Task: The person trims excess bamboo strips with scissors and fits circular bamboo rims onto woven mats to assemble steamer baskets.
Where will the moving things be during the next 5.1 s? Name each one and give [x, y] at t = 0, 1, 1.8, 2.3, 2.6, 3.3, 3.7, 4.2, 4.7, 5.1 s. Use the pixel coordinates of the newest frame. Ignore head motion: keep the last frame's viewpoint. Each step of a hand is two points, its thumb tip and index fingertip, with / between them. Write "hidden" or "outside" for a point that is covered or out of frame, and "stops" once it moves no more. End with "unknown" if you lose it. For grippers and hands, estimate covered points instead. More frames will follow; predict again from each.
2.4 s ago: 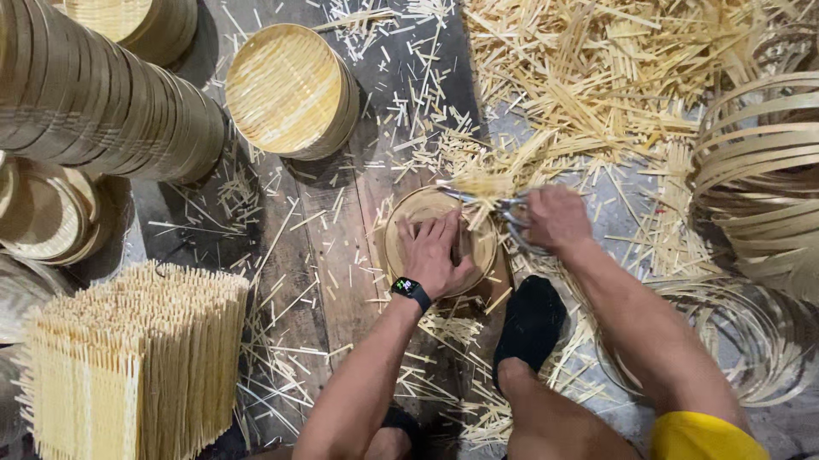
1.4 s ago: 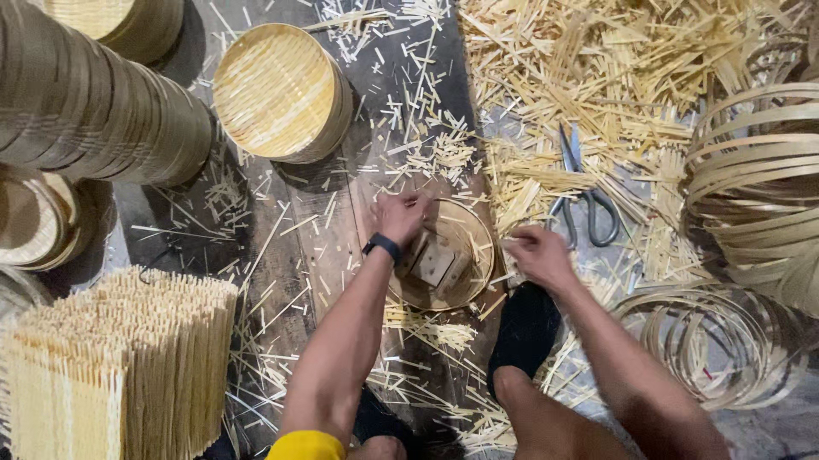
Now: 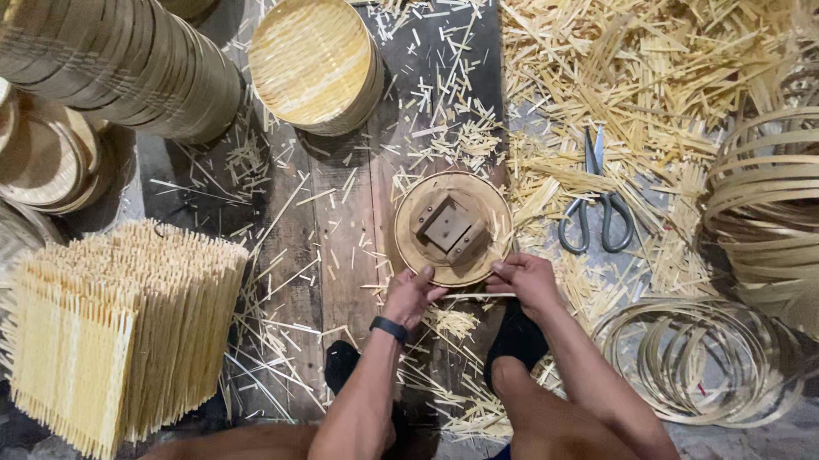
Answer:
round wooden mold with handle: [452, 230] [490, 248] [511, 282] [514, 276] [515, 278] [459, 216] [462, 202] [464, 200] hidden hidden
round woven bamboo tray: [453, 230] [446, 225] [452, 162] [305, 55] [306, 57] [315, 44] stops
woven bamboo mat: hidden hidden hidden hidden hidden hidden [48, 338] outside [447, 236] [454, 227]
left hand: [430, 265]/[432, 264] [392, 206]/[398, 204] [431, 226]/[444, 211] [319, 126]/[332, 110] [322, 125]/[328, 102] [353, 232]/[331, 187] [142, 345]/[82, 322] outside [462, 317]/[470, 285] [396, 227]/[380, 218]
right hand: [497, 263]/[495, 266] [516, 270]/[515, 234] [541, 310]/[531, 276] [546, 300]/[533, 277] [547, 303]/[534, 277] [515, 249]/[505, 260] [505, 254]/[500, 260] [506, 252]/[502, 260] [540, 229]/[527, 236] [517, 234]/[524, 227]

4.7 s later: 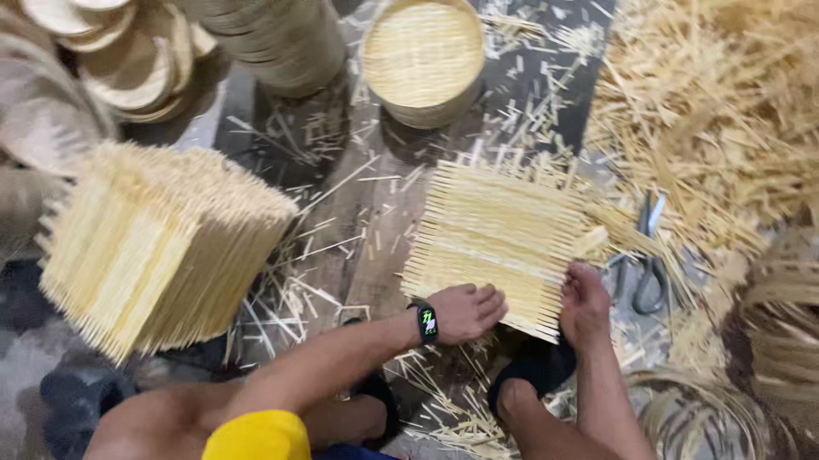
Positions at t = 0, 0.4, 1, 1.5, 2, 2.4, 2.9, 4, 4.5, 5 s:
woven bamboo mat: [494, 249] [495, 244] [502, 242] [503, 229] stops
thin bamboo rim hoop: hidden hidden hidden hidden [707, 450] [761, 445] [630, 309] [549, 219] [503, 267] [496, 237]
left hand: [491, 327]/[507, 299] [440, 229]/[425, 217] [451, 230]/[431, 215] [447, 217]/[411, 186] [419, 195]/[390, 169] [449, 199]/[435, 176] [578, 243]/[583, 247] [433, 193]/[466, 209] [417, 186]/[430, 211] [412, 186]/[430, 187]
right hand: [577, 268]/[562, 272] [551, 267]/[559, 263] [570, 272]/[581, 266] [702, 431]/[750, 452] outside outside [700, 280]/[719, 267] [516, 297]/[530, 287] [619, 202]/[583, 228] [581, 220]/[574, 218]

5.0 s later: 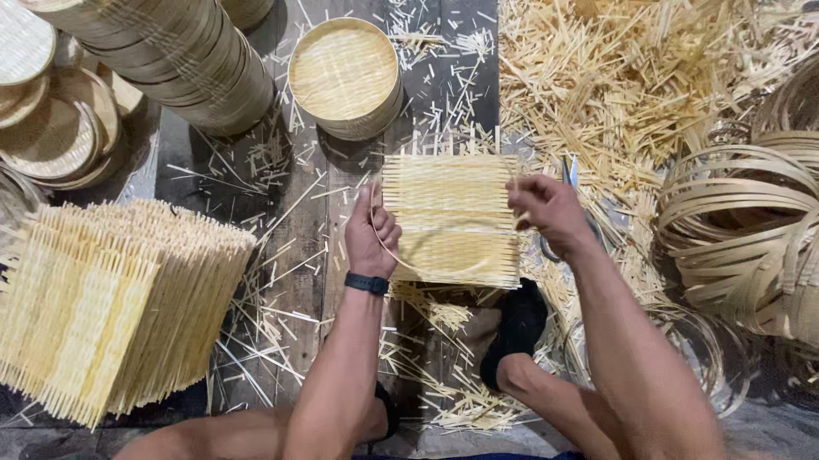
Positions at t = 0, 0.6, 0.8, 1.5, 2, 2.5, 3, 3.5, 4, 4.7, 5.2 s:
metal scissors: [568, 185] [568, 185] [568, 185] [568, 185] [568, 185] [568, 185] [568, 185] [568, 185] [568, 185] [571, 235] [558, 303]
round wooden mold with handle: hidden hidden hidden hidden hidden hidden hidden hidden [454, 208] [430, 246] [434, 244]
woven bamboo mat: [450, 218] [450, 218] [450, 218] [450, 218] [450, 218] [454, 220] [463, 221] [455, 243] [455, 197] [432, 241] [435, 242]
thin bamboo rim hoop: [448, 224] [453, 224] [455, 225] [452, 228] [453, 229] [454, 224] [459, 228] [455, 242] hidden hidden hidden
left hand: [362, 192]/[380, 190] [401, 222]/[393, 218] [402, 224]/[393, 218] [400, 229]/[391, 227] [398, 233]/[391, 229] [412, 197]/[406, 184] [453, 179]/[452, 178] [451, 181]/[445, 189] [441, 203]/[434, 179] [459, 260]/[419, 217] [447, 261]/[446, 219]
right hand: [516, 192]/[511, 193] [508, 219]/[514, 213] [509, 221]/[515, 215] [504, 223]/[511, 219] [507, 223]/[510, 222] [441, 262]/[456, 211] [429, 279]/[431, 241] [475, 180]/[481, 213] [586, 200]/[606, 209] [561, 243]/[561, 251] [569, 313]/[579, 319]

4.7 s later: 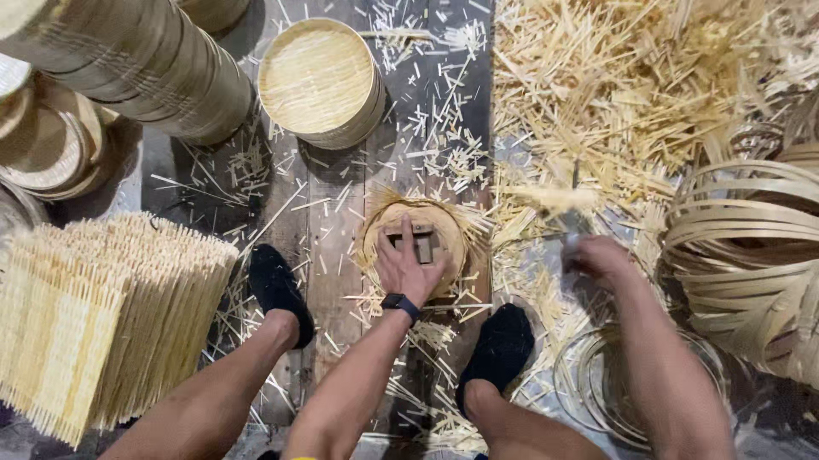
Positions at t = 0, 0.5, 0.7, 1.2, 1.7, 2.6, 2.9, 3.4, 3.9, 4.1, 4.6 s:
metal scissors: [573, 230] [551, 299] [629, 197] [511, 264] [519, 258] [503, 237] [511, 235] [507, 237] [497, 235] [499, 237] [517, 244]
round wooden mold with handle: [415, 245] [419, 247] [420, 245] [431, 249] [429, 247] [435, 259] [434, 258] [428, 255] [436, 263] stops
woven bamboo mat: [417, 240] [420, 242] [421, 241] [429, 245] [427, 244] [435, 256] [434, 254] [428, 252] [436, 259] stops
left hand: [446, 260]/[403, 215] [432, 262]/[431, 218] [436, 261]/[416, 213] [441, 267]/[438, 217] [460, 246]/[411, 218] [466, 278]/[448, 225] [454, 289]/[459, 236] [454, 254]/[406, 221] [459, 284]/[451, 231] [450, 292]/[456, 238] [463, 261]/[398, 233]
right hand: [558, 242]/[559, 248] [562, 316]/[574, 322] [617, 208]/[627, 216] [490, 275]/[497, 289] [514, 271]/[542, 254] [515, 257]/[541, 239] [525, 252]/[550, 243] [520, 252]/[543, 238] [510, 250]/[532, 233] [512, 254]/[534, 238] [524, 261]/[553, 243]

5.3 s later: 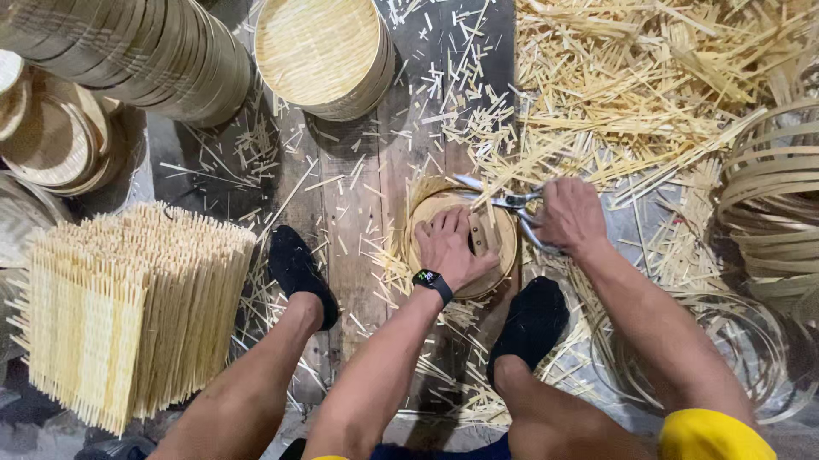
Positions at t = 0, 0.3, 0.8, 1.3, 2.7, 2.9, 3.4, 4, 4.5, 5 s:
metal scissors: [514, 203] [525, 204] [516, 198] [515, 208] [617, 174] stops
round wooden mold with handle: [463, 240] [458, 242] [460, 242] [455, 247] [465, 256] [465, 256] [469, 259] [459, 241] [485, 234] [493, 237]
woven bamboo mat: [462, 239] [457, 241] [460, 241] [455, 247] [469, 253] [466, 254] [469, 259] [458, 242] [472, 221] [484, 226]
left hand: [496, 251]/[463, 206] [482, 273]/[481, 221] [488, 262]/[456, 208] [465, 283]/[473, 218] [460, 199]/[454, 194] [437, 193]/[432, 187] [416, 248]/[411, 248] [427, 270]/[432, 268] [441, 262]/[430, 234] [467, 243]/[453, 226]
right hand: [534, 215]/[556, 198] [539, 216]/[561, 196] [534, 217]/[557, 198] [540, 219]/[556, 199] [507, 234]/[521, 240] [505, 225]/[520, 226] [515, 253]/[520, 261] [506, 261]/[510, 266] [481, 293]/[534, 203] [482, 278]/[523, 215]

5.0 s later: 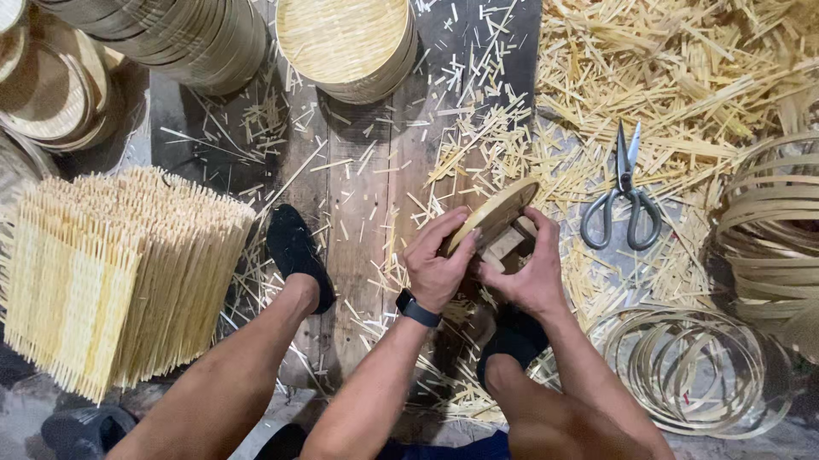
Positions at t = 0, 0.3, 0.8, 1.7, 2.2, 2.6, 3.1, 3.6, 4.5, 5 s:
round wooden mold with handle: [499, 227] [500, 226] [500, 223] [576, 236] [566, 247] [556, 254] [534, 248] [492, 199] [488, 193] [457, 184]
woven bamboo mat: [493, 215] [494, 213] [496, 211] [443, 217] [425, 211] [429, 68] outside outside stops
woven bamboo mat: hidden hidden hidden hidden hidden [39, 263] [39, 263] [39, 263] outside [44, 304]
left hand: [474, 231]/[462, 212] [481, 225]/[467, 215] [487, 226]/[464, 213] [395, 175]/[399, 187] [485, 234]/[476, 211] [387, 153]/[391, 150] [344, 83]/[363, 56] [320, 124]/[329, 84] [63, 294]/[58, 284] [91, 268]/[90, 266]
right hand: [482, 268]/[530, 209] [487, 266]/[531, 209] [485, 265]/[531, 209] [597, 272]/[600, 227] [597, 285]/[589, 242] [584, 284]/[580, 244] [561, 275]/[564, 229] [520, 225]/[519, 186] [533, 207]/[532, 204] [503, 220]/[494, 230]

